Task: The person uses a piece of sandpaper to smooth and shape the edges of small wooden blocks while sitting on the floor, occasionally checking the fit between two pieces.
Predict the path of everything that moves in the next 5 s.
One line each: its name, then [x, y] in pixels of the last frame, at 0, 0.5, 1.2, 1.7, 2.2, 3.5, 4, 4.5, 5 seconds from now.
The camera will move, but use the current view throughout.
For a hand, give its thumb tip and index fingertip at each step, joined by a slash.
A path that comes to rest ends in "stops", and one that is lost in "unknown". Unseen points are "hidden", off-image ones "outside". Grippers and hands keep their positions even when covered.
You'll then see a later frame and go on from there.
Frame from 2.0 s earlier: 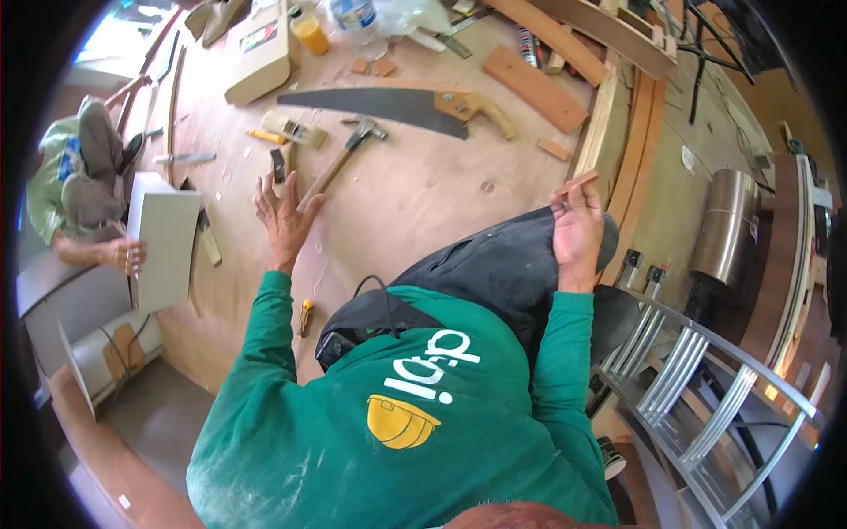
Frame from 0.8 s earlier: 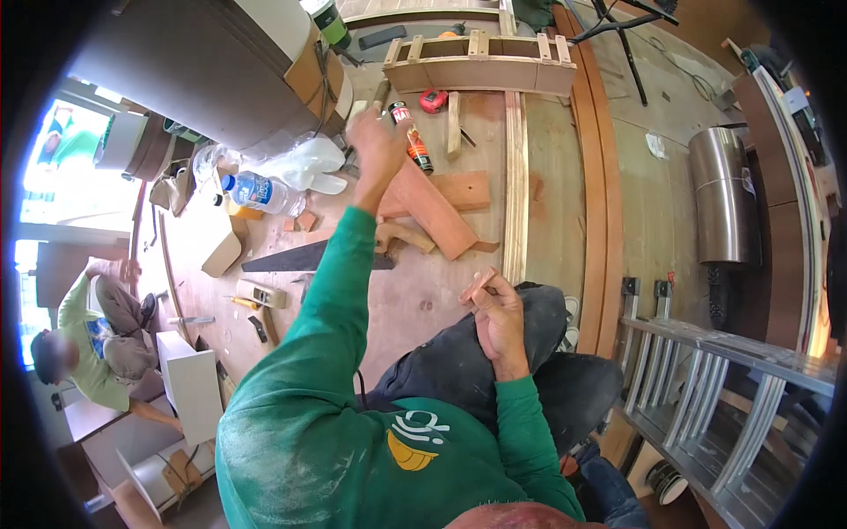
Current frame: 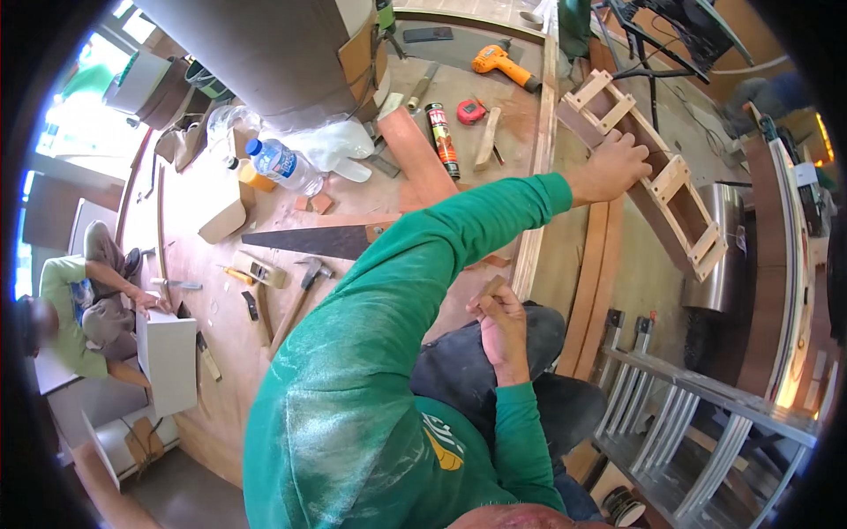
small reddish wooden block: [487, 292] [498, 299] [483, 292] [381, 288] [287, 313] [318, 304] [353, 315] [329, 322] [345, 313]
long wooden box frame with cross slats: [642, 172] [545, 95] [527, 89] stops
small folded sandpaper piece: hidden hidden [184, 313] [184, 313] [184, 313] [184, 313] [225, 361] stops
left hand: [632, 175]/[639, 173] [537, 103]/[539, 83] [342, 271]/[329, 249] [258, 341]/[247, 336] [258, 340]/[251, 335] [245, 359]/[245, 362] [234, 362]/[221, 366] [233, 366]/[222, 367] [233, 370]/[220, 370]
right hand: [487, 299]/[484, 294] [496, 300]/[493, 300] [478, 292]/[476, 288] [381, 295]/[386, 289] [290, 320]/[287, 312] [325, 310]/[323, 302] [355, 319]/[353, 314] [330, 330]/[329, 323] [344, 317]/[345, 313]

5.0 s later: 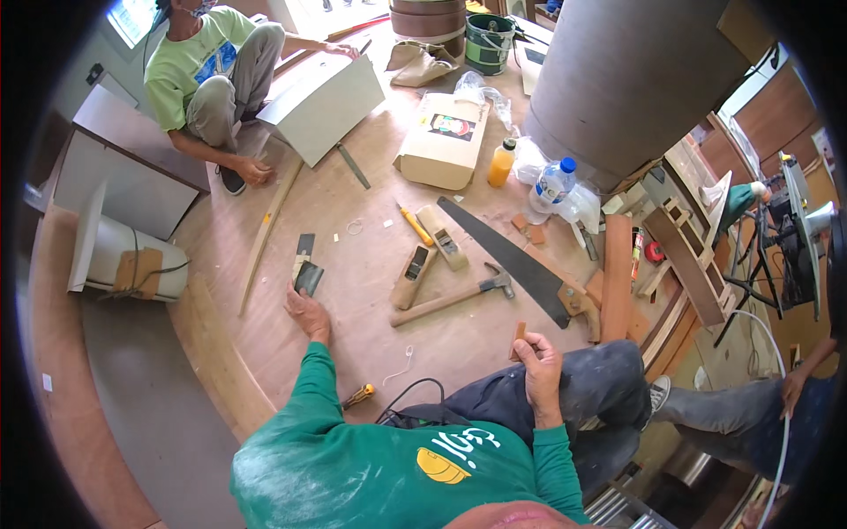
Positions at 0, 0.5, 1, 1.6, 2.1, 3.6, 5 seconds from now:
small reddish wooden block: [519, 337] [512, 332] [518, 327] [544, 345] [545, 353] [519, 326] [384, 230]
long dark sandpaper board: hidden hidden [339, 15] [339, 15] [328, 212] [372, 275] [361, 254]
left hand: [303, 291]/[291, 280] [302, 291]/[290, 281] [302, 290]/[290, 279] [269, 241]/[275, 236] [308, 198]/[319, 196] [356, 271]/[350, 252] [366, 255]/[358, 238]
right hand: [519, 340]/[517, 336] [513, 335]/[510, 330] [520, 330]/[516, 325] [543, 350]/[537, 342] [548, 358]/[544, 348] [520, 337]/[512, 327] [385, 232]/[386, 232]

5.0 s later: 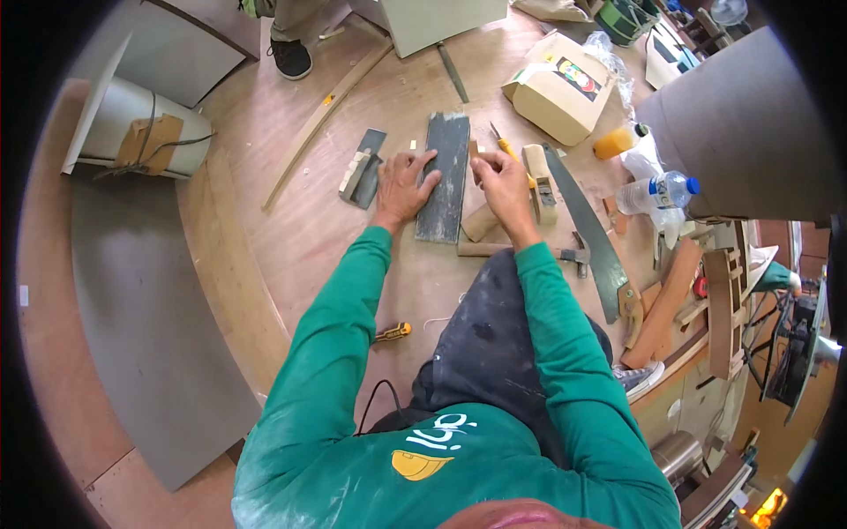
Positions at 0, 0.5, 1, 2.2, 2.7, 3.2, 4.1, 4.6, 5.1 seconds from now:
small reddish wooden block: [474, 156] [479, 149] [461, 140] [464, 166] [452, 145] [447, 150] [538, 255] [538, 223] [478, 172]
long dark sandpaper board: [443, 176] [442, 168] [443, 168] [443, 168] [444, 168] [444, 166] [441, 171] [417, 141] [433, 170]
left hand: [437, 174]/[432, 152] [431, 171]/[423, 151] [426, 170]/[422, 150] [424, 168]/[421, 150] [426, 168]/[422, 149] [427, 167]/[424, 147] [403, 164]/[459, 147] [421, 174]/[388, 140] [438, 199]/[403, 171]
right hand: [476, 159]/[475, 158] [487, 147]/[482, 148] [468, 140]/[459, 140] [469, 169]/[467, 165] [455, 154]/[461, 153] [447, 163]/[455, 163] [540, 261]/[538, 260] [537, 226]/[535, 218] [490, 173]/[487, 162]

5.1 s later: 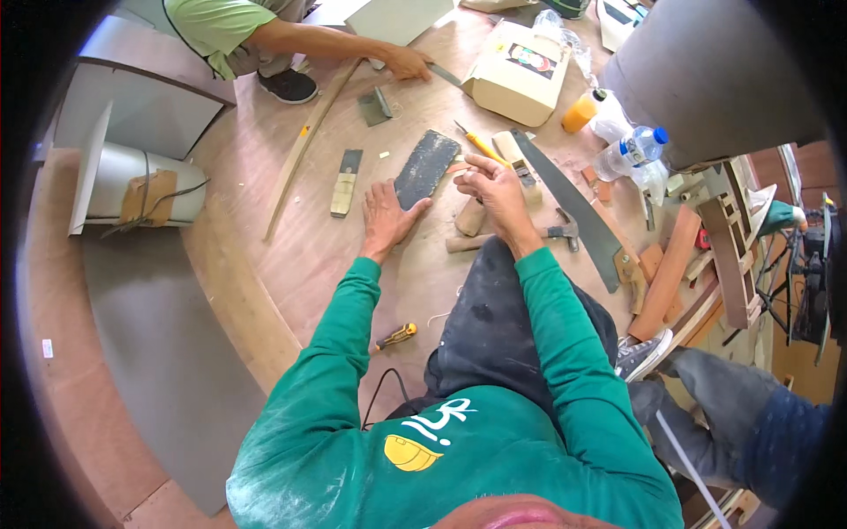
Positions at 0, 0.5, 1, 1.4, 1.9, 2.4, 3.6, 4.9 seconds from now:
small reddish wooden block: [458, 168] [434, 168] [428, 167] [431, 165] [427, 159] [427, 142] [444, 185] [431, 156]
left hand: [428, 201]/[392, 180] [430, 194]/[397, 183] [420, 184]/[408, 164] [423, 184]/[411, 163] [425, 180]/[412, 159] [429, 181]/[416, 159] [423, 185]/[410, 164] [421, 185]/[408, 165]
right hand: [469, 167]/[466, 157] [439, 169]/[444, 171] [431, 174]/[439, 172] [433, 171]/[441, 171] [427, 158]/[434, 158] [425, 141]/[433, 144] [436, 178]/[443, 181] [429, 162]/[437, 162]

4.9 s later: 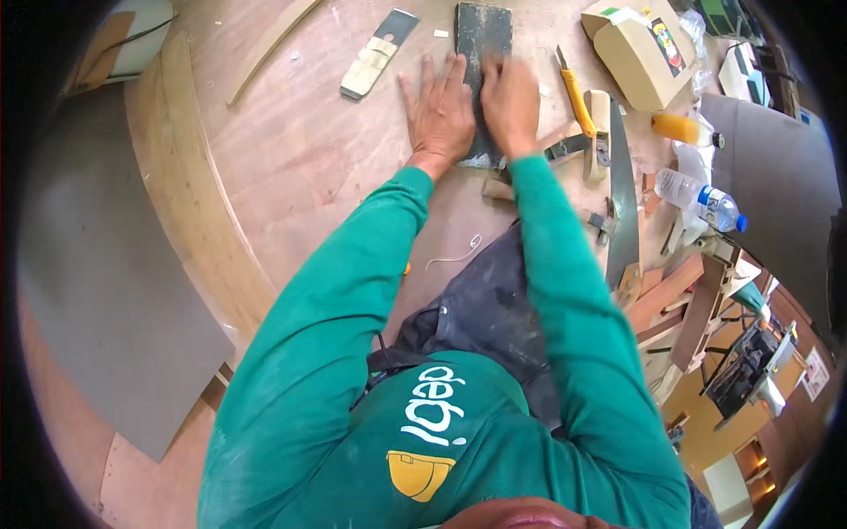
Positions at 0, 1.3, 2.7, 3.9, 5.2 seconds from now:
small reddish wooden block: [492, 62] [487, 48] [487, 42] [485, 97] [485, 47]
right hand: [488, 68]/[495, 71] [486, 50]/[493, 52] [486, 58]/[493, 65] [489, 98]/[495, 102] [486, 64]/[492, 72]

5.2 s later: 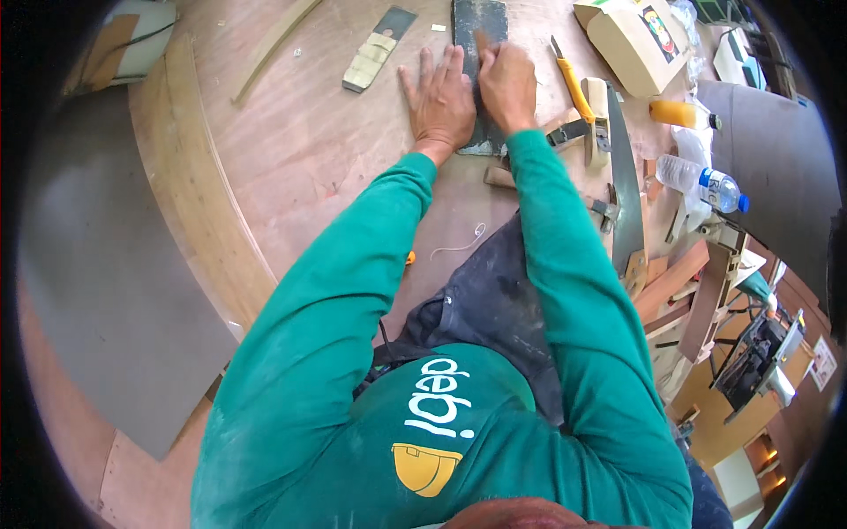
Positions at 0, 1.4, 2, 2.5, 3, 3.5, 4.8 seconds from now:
small reddish wooden block: [482, 42] [487, 41] [489, 101] [487, 103] [489, 42] [493, 89] [491, 66]
right hand: [483, 58]/[489, 66] [488, 61]/[495, 66] [491, 103]/[499, 108] [490, 105]/[498, 110] [495, 38]/[506, 43] [486, 80]/[495, 87] [491, 71]/[500, 76]

